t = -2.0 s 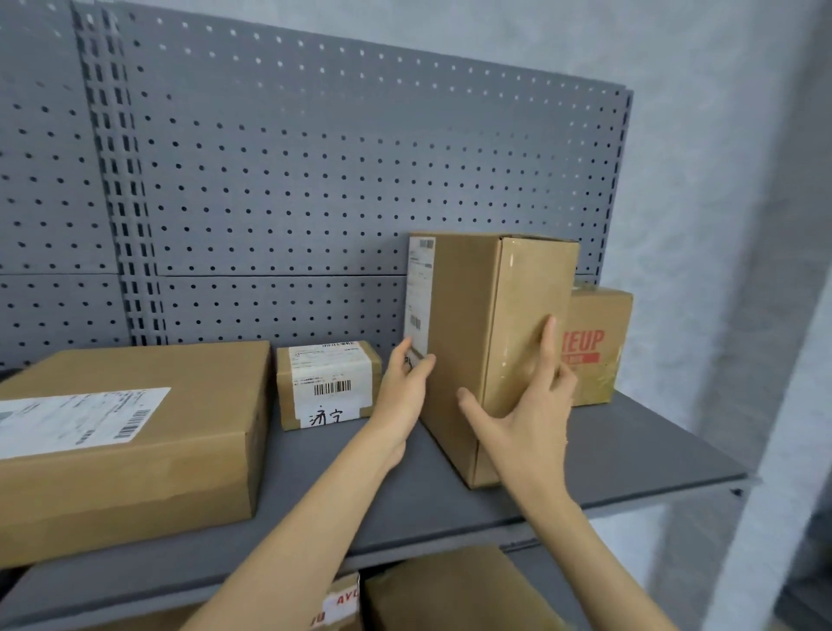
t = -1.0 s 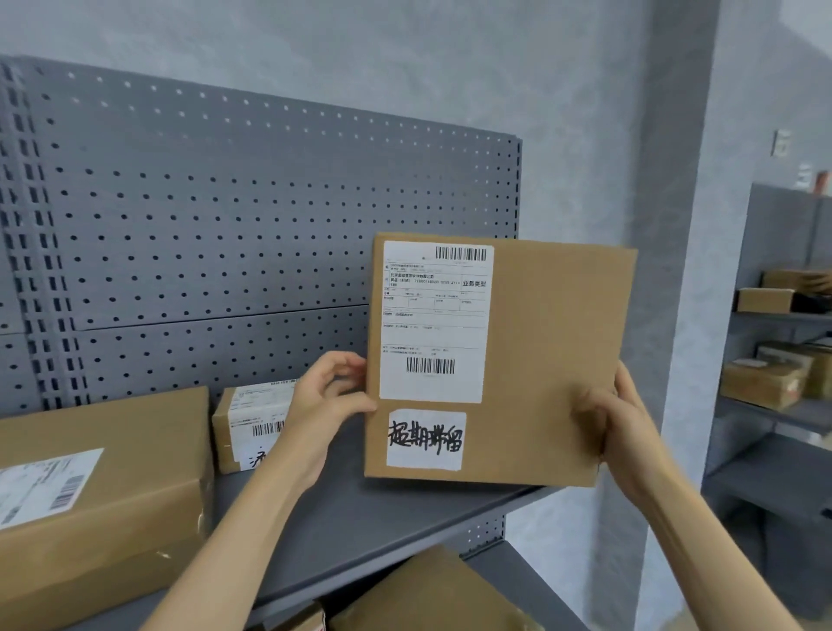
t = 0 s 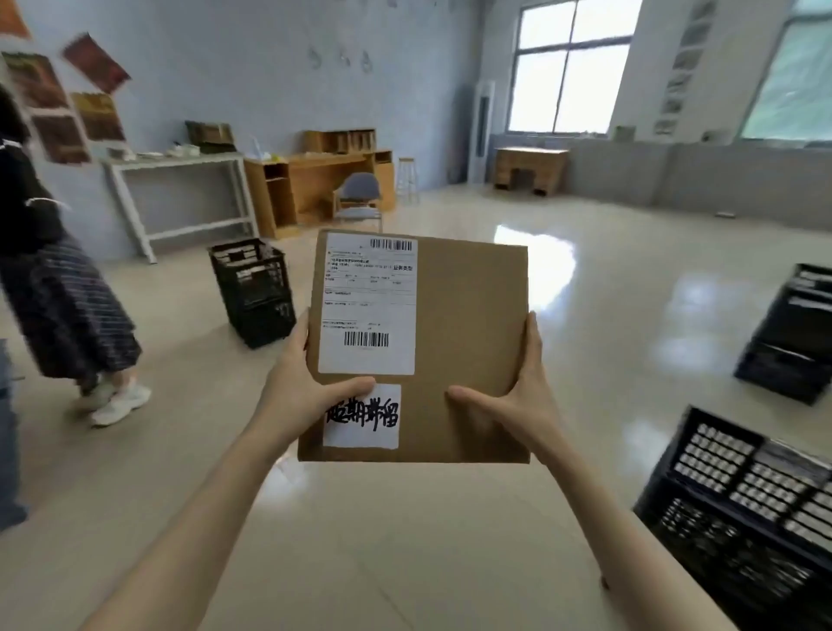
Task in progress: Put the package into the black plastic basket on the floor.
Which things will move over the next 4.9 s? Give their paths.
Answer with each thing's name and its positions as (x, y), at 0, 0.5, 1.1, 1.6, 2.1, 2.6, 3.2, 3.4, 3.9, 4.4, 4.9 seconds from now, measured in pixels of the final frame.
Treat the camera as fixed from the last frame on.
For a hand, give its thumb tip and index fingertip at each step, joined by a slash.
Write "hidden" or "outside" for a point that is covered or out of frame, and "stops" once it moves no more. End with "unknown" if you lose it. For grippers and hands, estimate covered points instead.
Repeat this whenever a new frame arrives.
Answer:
large flat cardboard box with shipping label and separate handwritten sticker: (419, 347) (755, 416) outside (810, 451) (737, 492) (722, 511) (703, 515) (703, 515) (703, 515) hidden hidden
left hand: (378, 384)/(329, 302) (728, 425)/(675, 346) (817, 425)/(761, 366) (783, 444)/(748, 409) (725, 490)/(688, 451) (693, 504)/(682, 480) (720, 455)/(702, 435) (726, 409)/(703, 392) (618, 348)/(586, 333) (373, 500)/(300, 490) unknown
right hand: (446, 389)/(529, 305) (787, 458)/outside outside outside (750, 501)/(802, 506) (730, 523)/(779, 526) (737, 472)/(777, 465) (738, 421)/(771, 407) (631, 349)/(633, 311) (397, 457)/(375, 371) outside

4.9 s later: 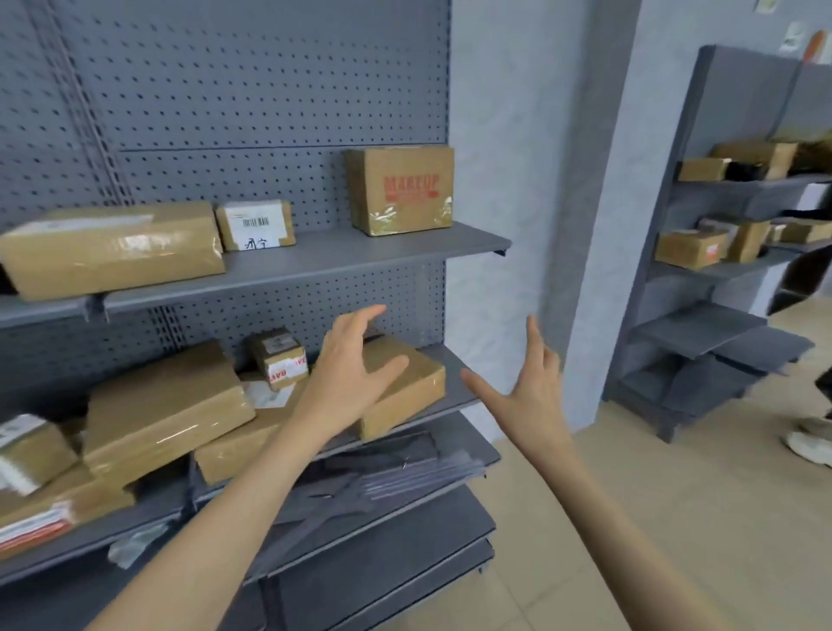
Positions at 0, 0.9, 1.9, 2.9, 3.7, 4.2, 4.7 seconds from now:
cardboard box with red MAKEUP print: (403, 189) (403, 189) (400, 165) (419, 155) (421, 160) (413, 157) (425, 167)
left hand: (407, 350)/(389, 299) (396, 215)/(362, 186) (377, 163)/(363, 172) (396, 137)/(378, 111) (410, 146)/(375, 135) (406, 175)/(356, 175) (401, 173)/(373, 142)
right hand: (461, 366)/(530, 310) (430, 219)/(461, 186) (434, 165)/(444, 165) (468, 169)/(450, 177) (463, 158)/(430, 170) (462, 149)/(451, 142) (470, 167)/(459, 168)

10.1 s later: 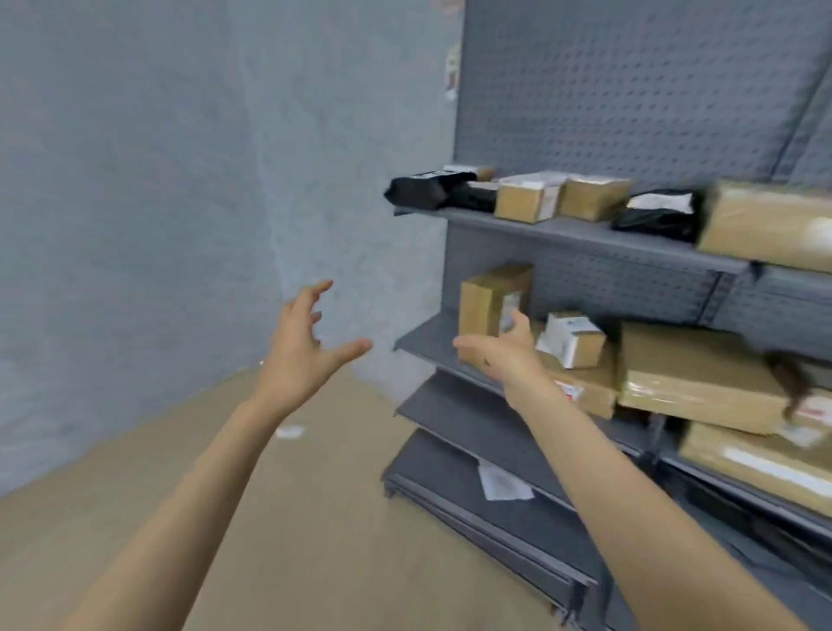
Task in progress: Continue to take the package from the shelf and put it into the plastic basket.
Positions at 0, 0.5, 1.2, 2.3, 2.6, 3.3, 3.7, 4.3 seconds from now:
flat cardboard box with yellow tape and one shipping label: (494, 306) (494, 306) (492, 309) (469, 288) (481, 291) (465, 316) (474, 324) (477, 313)
left hand: (368, 340)/(331, 280) (557, 312)/(536, 271) (510, 279)/(497, 262) (463, 288)/(422, 278) (448, 294)/(438, 286) (440, 308)/(434, 298) (448, 326)/(446, 312) (471, 314)/(470, 297)
right hand: (451, 337)/(505, 307) (638, 350)/(691, 339) (506, 289)/(538, 289) (489, 290)/(509, 303) (505, 299)/(527, 291) (482, 326)/(510, 331) (486, 336)/(513, 339) (517, 306)/(535, 299)

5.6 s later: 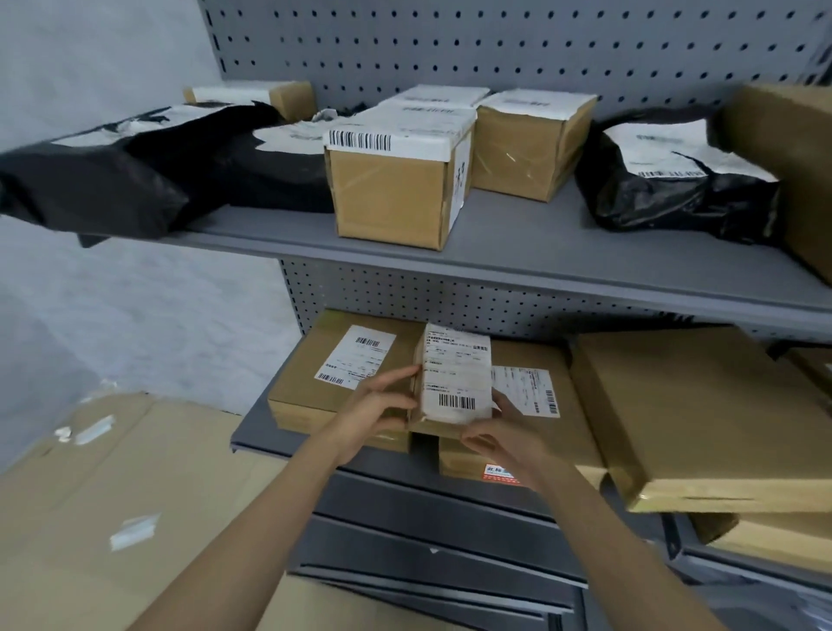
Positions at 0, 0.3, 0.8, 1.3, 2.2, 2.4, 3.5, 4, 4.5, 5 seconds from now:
small cardboard box with white labels: (455, 379) (406, 360) (399, 340) (408, 327) stops
flat cardboard box with red and white sticker: (526, 410) (526, 410) (526, 410) (508, 408) (493, 425) (494, 407) (466, 386) stops
flat cardboard box with yellow taped corners and handwritten sticker: (702, 416) (702, 416) (702, 416) (702, 416) (702, 416) (702, 416) (662, 420) (594, 406) (585, 403) (611, 433)
left hand: (416, 405)/(425, 365) (386, 369)/(384, 347) (377, 322)/(380, 320) (464, 391)/(454, 394) (443, 452)/(429, 442) (453, 437)/(432, 428) (612, 396)/(600, 419) (560, 394)/(511, 375) (546, 432)/(498, 396) (530, 371)/(486, 365)
right hand: (459, 437)/(467, 389) (412, 402)/(423, 369) (422, 372)/(424, 343) (536, 414)/(563, 402) (537, 475)/(563, 451) (536, 467)/(566, 444) (625, 474)/(704, 481) (619, 521)/(621, 458) (646, 450)/(711, 504) (695, 490)/(697, 474)

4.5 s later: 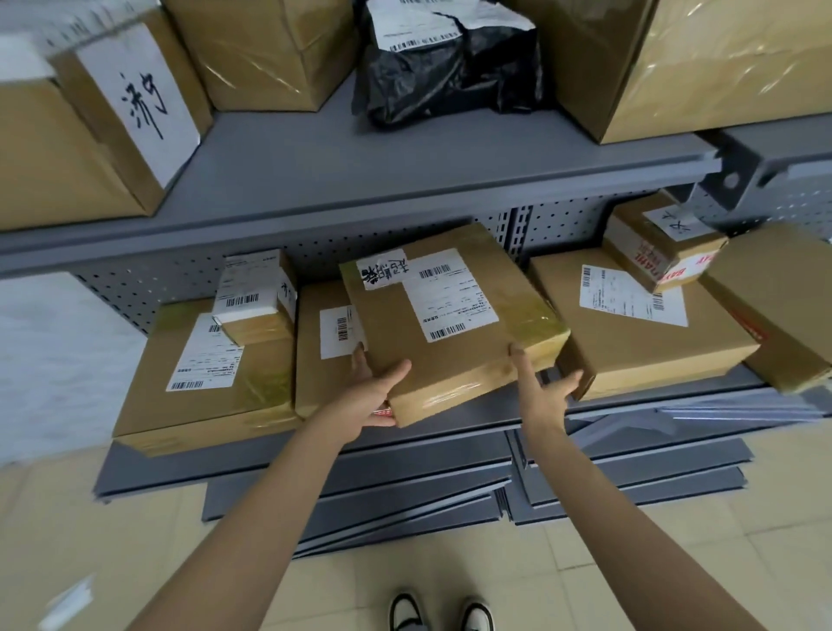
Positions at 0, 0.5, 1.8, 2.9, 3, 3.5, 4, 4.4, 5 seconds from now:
flat cardboard box with yellow taped corners and handwritten sticker: (452, 319) (477, 340) hidden hidden hidden hidden hidden hidden hidden
left hand: (417, 364)/(370, 341) (382, 310)/(345, 315) unknown
right hand: (510, 346)/(574, 370) (550, 370)/(556, 350) unknown

